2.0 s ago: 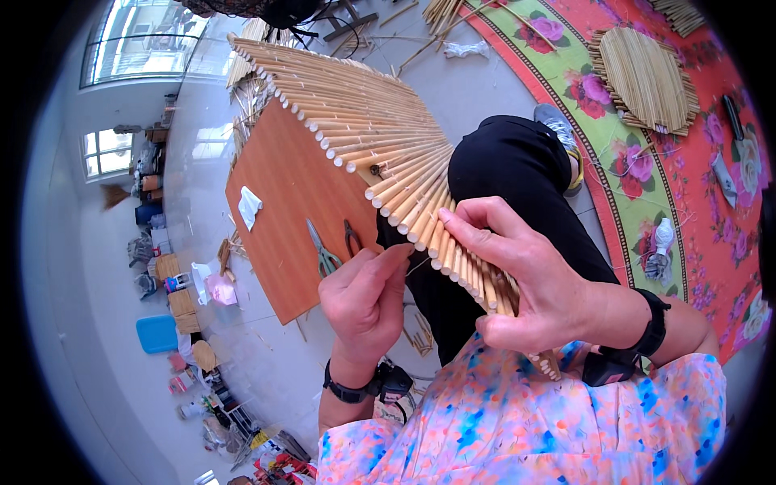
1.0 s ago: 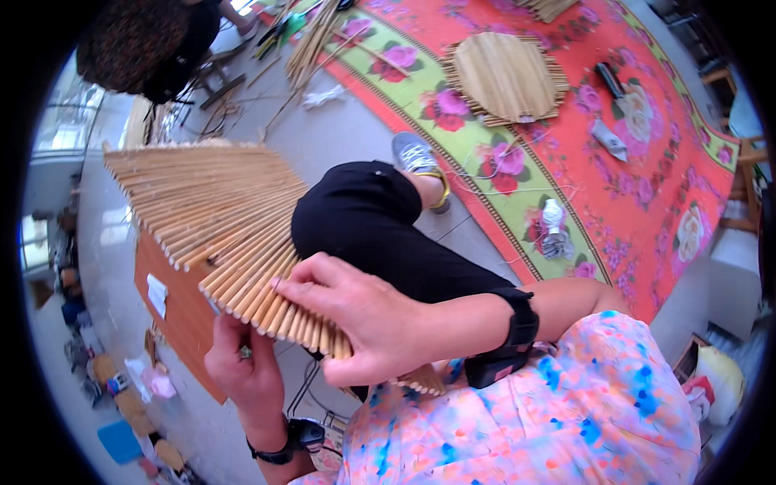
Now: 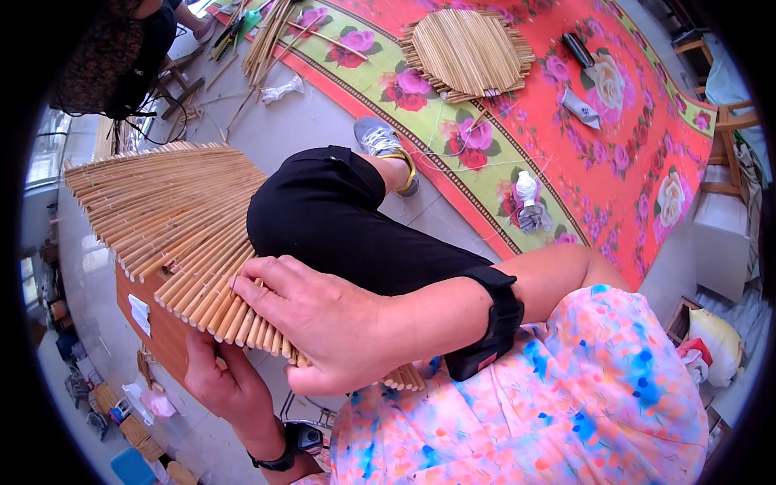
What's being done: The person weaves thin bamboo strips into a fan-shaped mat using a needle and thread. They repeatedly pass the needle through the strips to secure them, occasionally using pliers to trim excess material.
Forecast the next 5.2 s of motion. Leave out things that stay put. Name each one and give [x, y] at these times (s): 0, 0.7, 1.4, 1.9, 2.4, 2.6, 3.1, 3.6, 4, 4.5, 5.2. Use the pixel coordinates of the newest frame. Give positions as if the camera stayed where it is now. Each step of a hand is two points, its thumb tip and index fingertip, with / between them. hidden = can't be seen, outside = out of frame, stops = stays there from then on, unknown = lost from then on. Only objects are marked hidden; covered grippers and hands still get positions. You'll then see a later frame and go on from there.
fan-shaped bamboo strip mat: [200, 236] [190, 238] [200, 230] [194, 224] [202, 237] [208, 247] [219, 219] [220, 210] [216, 173] [136, 177] [89, 161]
long metal needle: hidden [255, 265] hidden hidden [222, 259] hidden hidden hidden hidden hidden hidden
left hand: [218, 331]/[218, 315] [231, 318]/[224, 316] [207, 332]/[184, 314] [213, 324]/[197, 306] [237, 389]/[207, 325] [232, 374]/[243, 307] [189, 264]/[208, 249] [205, 262]/[200, 236] [163, 207]/[152, 177] unknown
right hand: [294, 360]/[244, 279] [314, 366]/[249, 268] [289, 365]/[238, 279] [293, 361]/[239, 274] [278, 349]/[245, 270] [245, 346]/[233, 267] [212, 307]/[203, 260] [263, 292]/[241, 261] [276, 174]/[260, 128] [206, 48]/outside [148, 49]/[173, 17]

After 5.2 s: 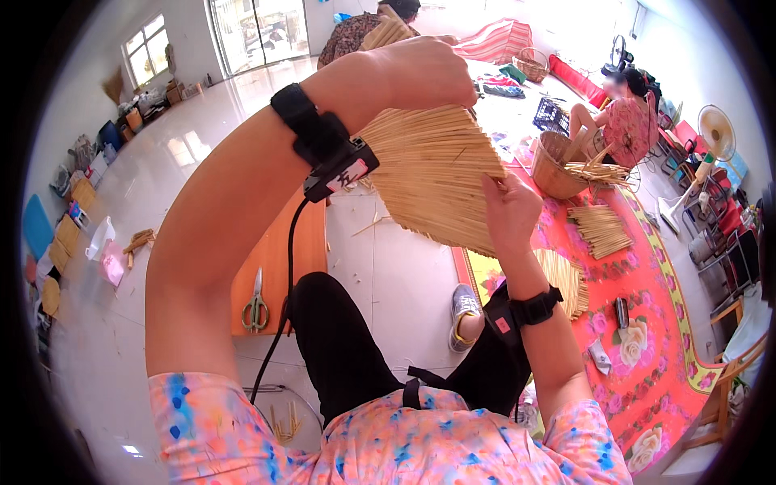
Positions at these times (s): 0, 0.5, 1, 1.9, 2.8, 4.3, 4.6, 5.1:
fan-shaped bamboo strip mat: [434, 170] [414, 237] [396, 254] [365, 256] [374, 218] [396, 233] [393, 240] [396, 230]
white thread: hidden hidden hidden hidden [385, 246] [440, 277] [437, 285] [433, 265]
left hand: [447, 92]/[447, 103] [439, 147]/[439, 155] [393, 177]/[401, 151] [384, 292]/[365, 267] [390, 300]/[382, 263] [421, 316]/[399, 269] [413, 326]/[391, 278] [431, 320]/[401, 274]
right hand: [484, 176]/[492, 173] [452, 230]/[457, 231] [409, 271]/[417, 265] [399, 279]/[393, 273] [391, 246]/[383, 247] [439, 257]/[438, 268] [438, 271]/[440, 275] [503, 192]/[503, 173]

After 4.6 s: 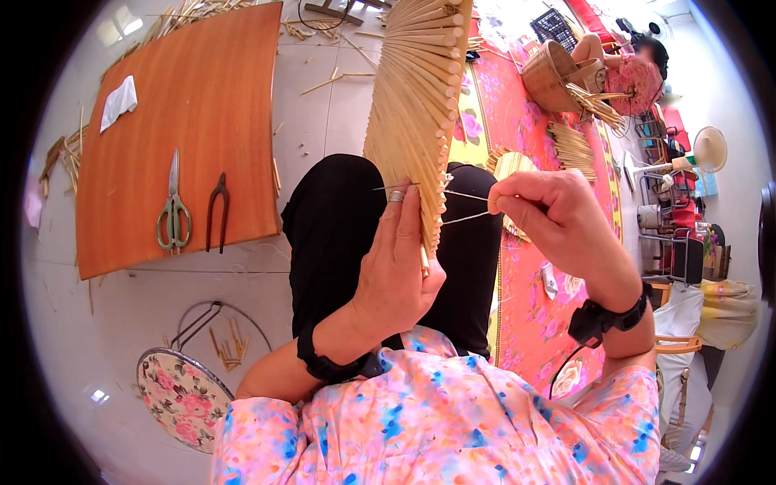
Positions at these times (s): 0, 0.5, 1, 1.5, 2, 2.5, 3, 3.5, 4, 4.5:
fan-shaped bamboo strip mat: [415, 121] [418, 105] [438, 107] [439, 112] [423, 120] [436, 128] [438, 124] [433, 119] [433, 117] [433, 131]
dark metal pliers: [218, 210] [218, 210] [218, 210] [218, 210] [222, 199] [236, 192] [419, 228] [440, 222] [440, 217] [285, 225]
long metal needle: [395, 187] [395, 187] [395, 187] [395, 187] [395, 187] [395, 187] [395, 187] [450, 184] [447, 187] hidden
white thread: [470, 206] [470, 174] hidden hidden hidden hidden hidden hidden hidden [358, 170]
left hand: [425, 258]/[409, 186] [447, 249]/[419, 179] [455, 237]/[443, 178] [456, 241]/[443, 188] [236, 204]/[217, 195] [230, 194]/[242, 197] [419, 264]/[406, 268] [441, 256]/[430, 249] [442, 252]/[430, 251] [302, 250]/[290, 264]
right hand: [501, 201]/[497, 204] [592, 120]/[596, 96] [479, 131]/[489, 124] [481, 149]/[485, 135] [491, 162]/[494, 144] [469, 187]/[494, 150] [471, 188]/[492, 153] [476, 190]/[494, 157] [472, 182]/[498, 153] [478, 179]/[500, 152]

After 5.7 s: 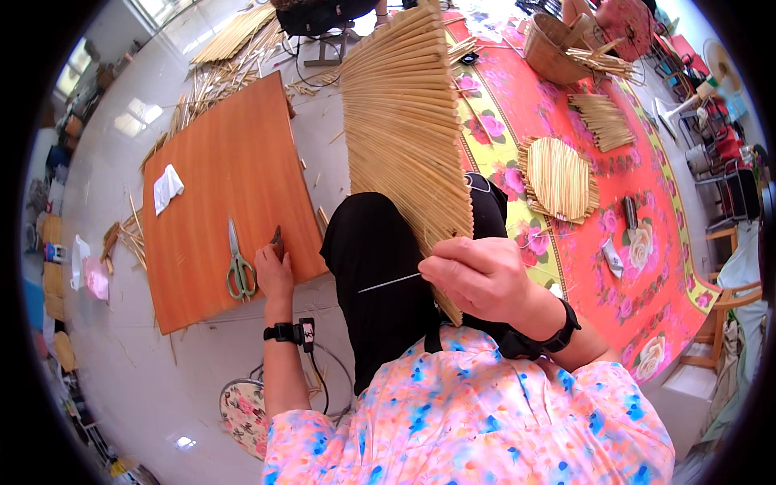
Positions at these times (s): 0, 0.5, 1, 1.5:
dark metal pliers: [276, 245] [285, 245] [298, 246] [298, 246]
long metal needle: [390, 283] [398, 300] [382, 266] [372, 245]
white thread: [427, 246] [427, 247] [418, 233] [332, 247]
left hand: [287, 254]/[274, 248] [315, 218]/[312, 203] [414, 202]/[407, 197] [249, 316]/[255, 314]
right hand: [432, 273]/[430, 266] [425, 298]/[420, 288] [405, 329]/[395, 313] [454, 190]/[449, 169]

